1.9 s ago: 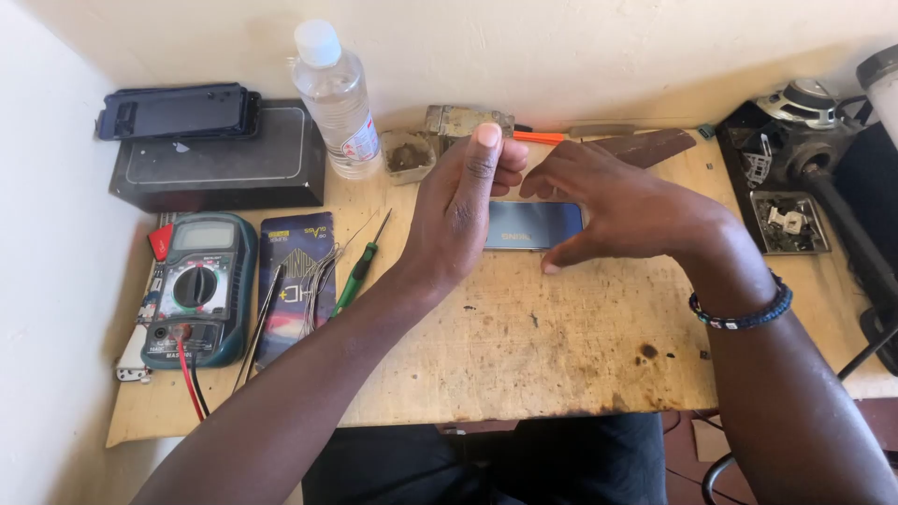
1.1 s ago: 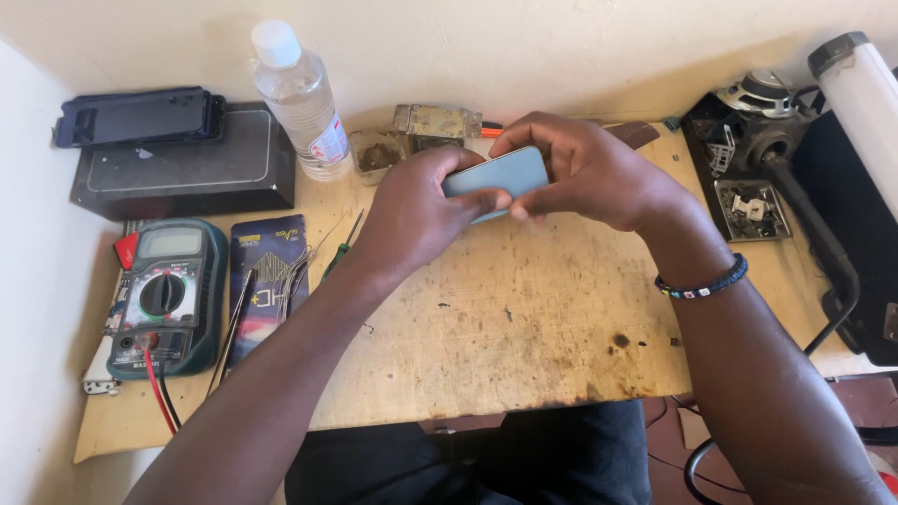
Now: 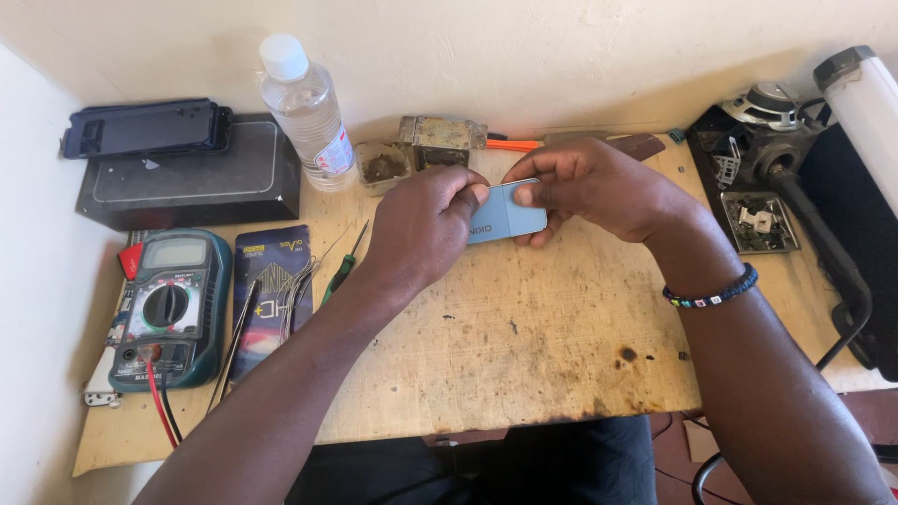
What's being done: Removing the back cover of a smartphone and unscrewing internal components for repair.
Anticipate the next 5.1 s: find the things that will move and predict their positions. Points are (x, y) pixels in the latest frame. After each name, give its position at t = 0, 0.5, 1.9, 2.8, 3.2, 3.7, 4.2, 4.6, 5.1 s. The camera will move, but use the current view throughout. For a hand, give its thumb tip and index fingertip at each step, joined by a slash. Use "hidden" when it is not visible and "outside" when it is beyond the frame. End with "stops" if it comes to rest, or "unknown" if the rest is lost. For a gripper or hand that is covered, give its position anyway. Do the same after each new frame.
light blue phone: (480, 215) (477, 213) (478, 215) (475, 206) (471, 205) (470, 202) (468, 199) (468, 190) (466, 189)
small phone back cover, blue outside and black inside: (526, 206) (522, 203) (525, 205) (522, 192) (551, 181) (553, 218) (551, 218) (541, 177) (528, 206)
left hand: (480, 190)/(489, 188) (472, 188)/(483, 187) (473, 193)/(484, 193) (462, 181)/(475, 183) (459, 181)/(470, 181) (458, 179)/(470, 178) (458, 174)/(469, 175) (450, 167)/(460, 177) (448, 168)/(463, 164)
right hand: (516, 203)/(498, 195) (522, 195)/(505, 183) (507, 218)/(505, 197) (523, 207)/(505, 162) (549, 157)/(533, 150) (533, 188)/(521, 197) (542, 194)/(527, 185) (546, 182)/(538, 149) (551, 204)/(541, 202)

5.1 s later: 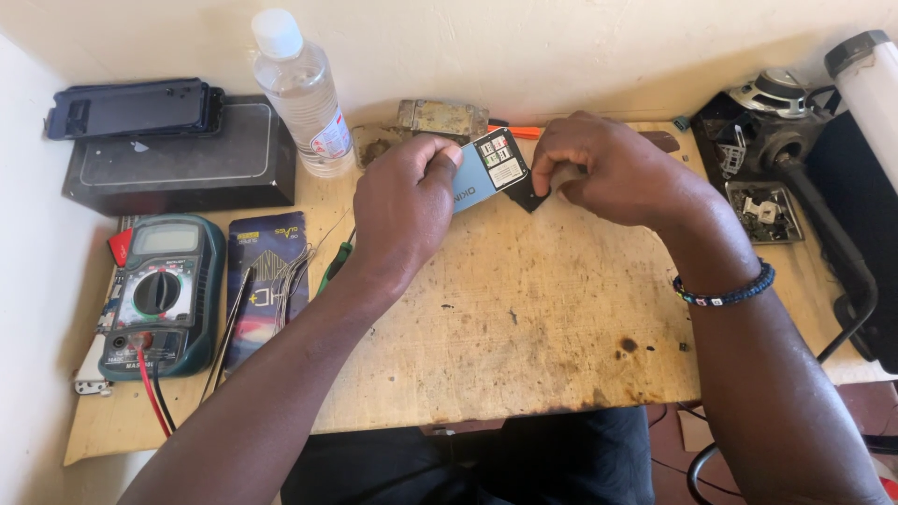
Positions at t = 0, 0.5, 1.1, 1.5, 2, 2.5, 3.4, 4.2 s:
light blue phone: (466, 175) (467, 175) (475, 199) (474, 205) (473, 205) (473, 206) (467, 191) (466, 143)
left hand: (447, 153)/(462, 149) (448, 153)/(461, 150) (470, 170)/(483, 169) (474, 176)/(478, 195) (465, 174)/(483, 171) (467, 174)/(483, 172) (483, 163)/(469, 138) (512, 164)/(498, 127)
right hand: (553, 191)/(542, 190) (539, 190)/(534, 169) (550, 155)/(544, 142) (525, 172)/(514, 176) (519, 186)/(506, 174) (523, 187)/(506, 171) (520, 193)/(503, 153) (525, 173)/(515, 140)

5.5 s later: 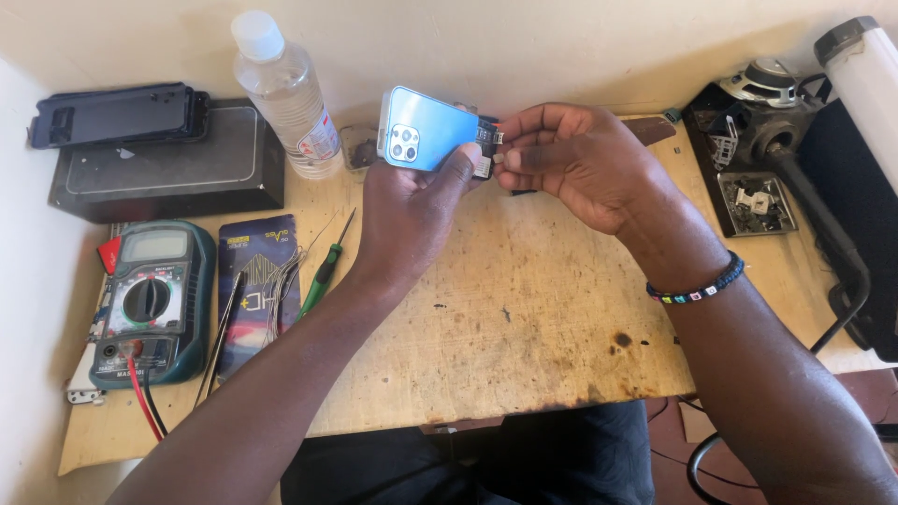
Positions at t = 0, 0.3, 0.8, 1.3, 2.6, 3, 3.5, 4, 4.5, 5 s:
red and white SIM card: (498, 159) (509, 161) (525, 165) (540, 168) hidden hidden hidden hidden hidden hidden
left hand: (472, 146)/(474, 135) (483, 148)/(472, 120) (466, 143)/(465, 129) (466, 144)/(462, 125) (483, 159)/(483, 127) (480, 154)/(480, 127) (475, 145)/(477, 111) (479, 151)/(486, 125) (482, 153)/(488, 126) (472, 145)/(475, 108)
right hand: (509, 163)/(499, 134) (511, 158)/(512, 132) (565, 152)/(534, 155) (559, 153)/(534, 160) (511, 147)/(515, 140) (509, 141)/(514, 135) (508, 149)/(500, 128) (500, 152)/(497, 142) (498, 151)/(499, 140) (513, 135)/(496, 124)

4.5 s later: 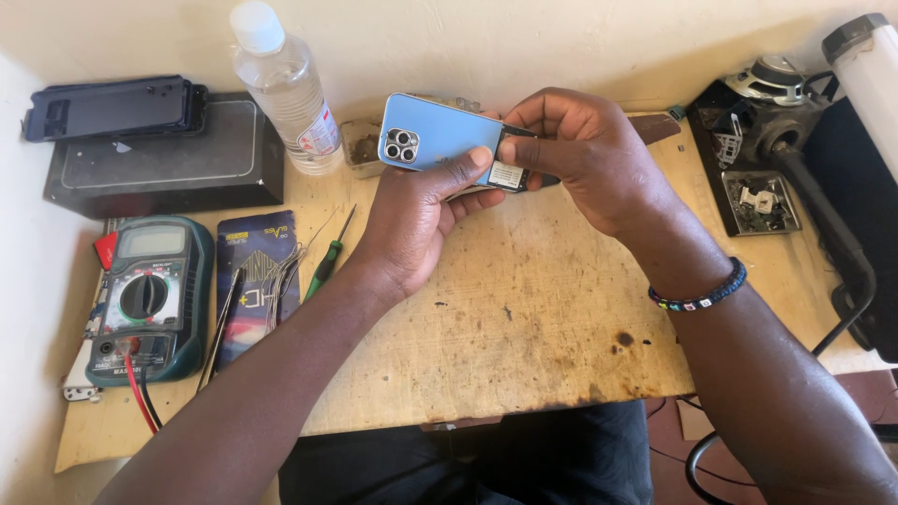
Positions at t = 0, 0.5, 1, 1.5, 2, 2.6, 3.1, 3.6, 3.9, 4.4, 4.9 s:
light blue phone: (453, 142) (445, 134) (450, 137) (451, 138) (458, 145) (495, 184) (502, 183) (491, 171) (440, 130) stops
left hand: (485, 150)/(490, 122) (475, 142)/(478, 105) (481, 147)/(479, 105) (481, 147)/(481, 107) (492, 157)/(491, 110) (507, 185)/(529, 146) (539, 209)/(547, 157) (513, 195)/(513, 125) (479, 139)/(480, 125) stops
right hand: (501, 149)/(502, 137) (517, 132)/(499, 120) (510, 147)/(492, 122) (501, 150)/(490, 120) (526, 163)/(496, 121) (524, 168)/(492, 132) (537, 169)/(495, 118) (533, 149)/(505, 136) (585, 137)/(531, 131) (555, 154)/(532, 162) (514, 126)/(502, 119)

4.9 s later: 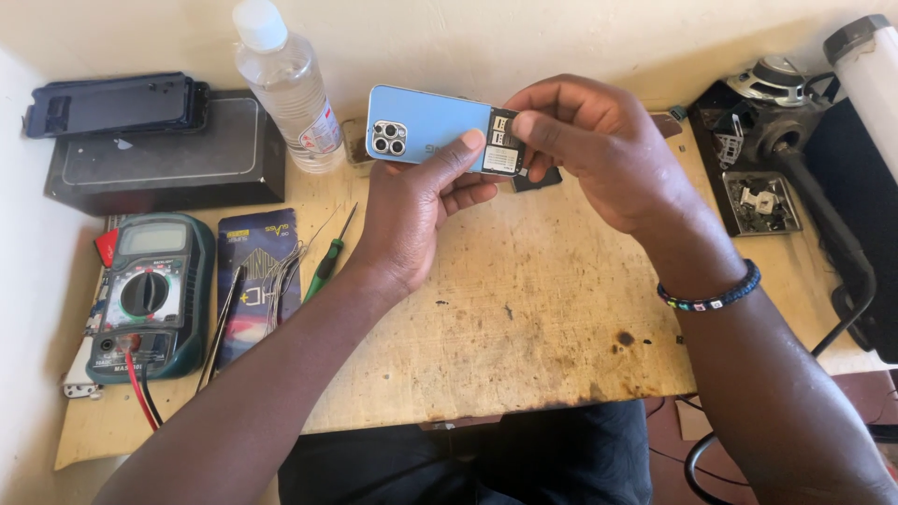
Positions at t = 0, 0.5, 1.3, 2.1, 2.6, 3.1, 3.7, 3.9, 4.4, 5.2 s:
light blue phone: (445, 132) (452, 138) (459, 140) (451, 138) (454, 138) (449, 136) (438, 137) (490, 176) (533, 250) (544, 175)
green precision screwdriver: (330, 257) (330, 257) (330, 257) (330, 257) (330, 257) (330, 257) (330, 257) (330, 257) (330, 257) (319, 271)
left hand: (475, 138)/(481, 129) (485, 145)/(489, 134) (494, 151)/(491, 135) (484, 145)/(486, 137) (487, 148)/(486, 134) (482, 146)/(484, 131) (465, 124)/(480, 138) (523, 192)/(517, 205) (550, 262)/(530, 253) (558, 194)/(552, 180)
right hand: (518, 125)/(505, 118) (512, 129)/(507, 128) (518, 135)/(509, 136) (503, 141)/(497, 130) (510, 144)/(501, 129) (516, 133)/(498, 128) (505, 170)/(490, 180) (485, 172)/(471, 172) (433, 153)/(418, 141) (354, 241)/(323, 249)

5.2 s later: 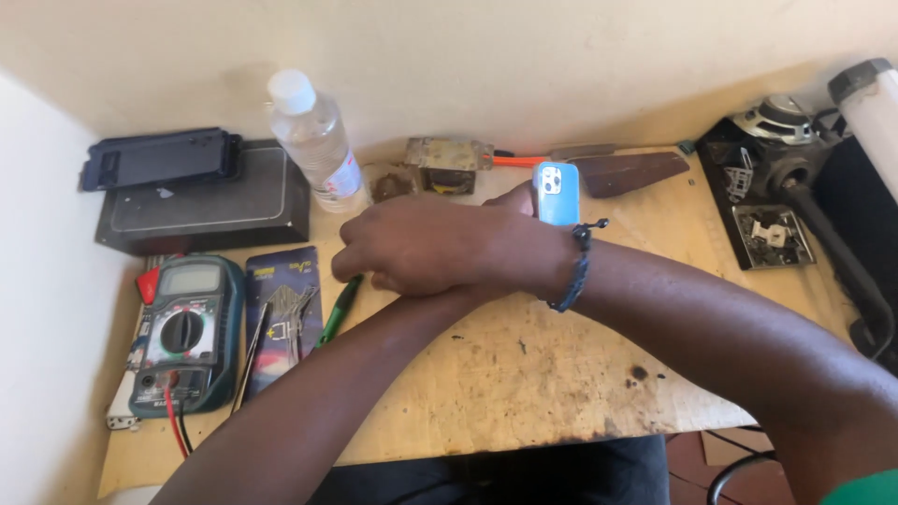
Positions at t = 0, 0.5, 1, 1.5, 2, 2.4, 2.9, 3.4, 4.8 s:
light blue phone: (557, 210) (562, 205) (479, 197) (460, 188) (466, 193) (466, 190) (463, 185) (460, 188) (475, 207)
small phone back cover, blue outside and black inside: (549, 208) (549, 208) (549, 208) (549, 208) (544, 223) (546, 225) (544, 231) (537, 242) (539, 245)
green precision screwdriver: (344, 299) (335, 279) (616, 91) (592, 173) (561, 210) (578, 188) (581, 213) (572, 203) (578, 168)
red and white SIM card: hidden hidden (562, 195) (562, 195) (562, 195) (562, 195) (557, 241) (546, 256) (547, 254)
small grey SIM card: hidden hidden (539, 202) (539, 202) (538, 214) (540, 216) (544, 222) hidden (543, 232)
left hand: (571, 229)/(565, 213) (547, 219)/(539, 208) (513, 196)/(507, 182) (495, 181)/(490, 162) (503, 179)/(490, 178) (504, 177)/(487, 178) (495, 173)/(484, 159) (481, 173)/(488, 158) (438, 153)/(509, 170)
right hand: (378, 273)/(348, 281) (362, 260)/(362, 249) (579, 138)/(598, 73) (572, 173)/(555, 178) (546, 204)/(547, 206) (571, 187)/(571, 199) (561, 212)/(555, 209) (538, 222)/(552, 211) (534, 207)/(584, 120)

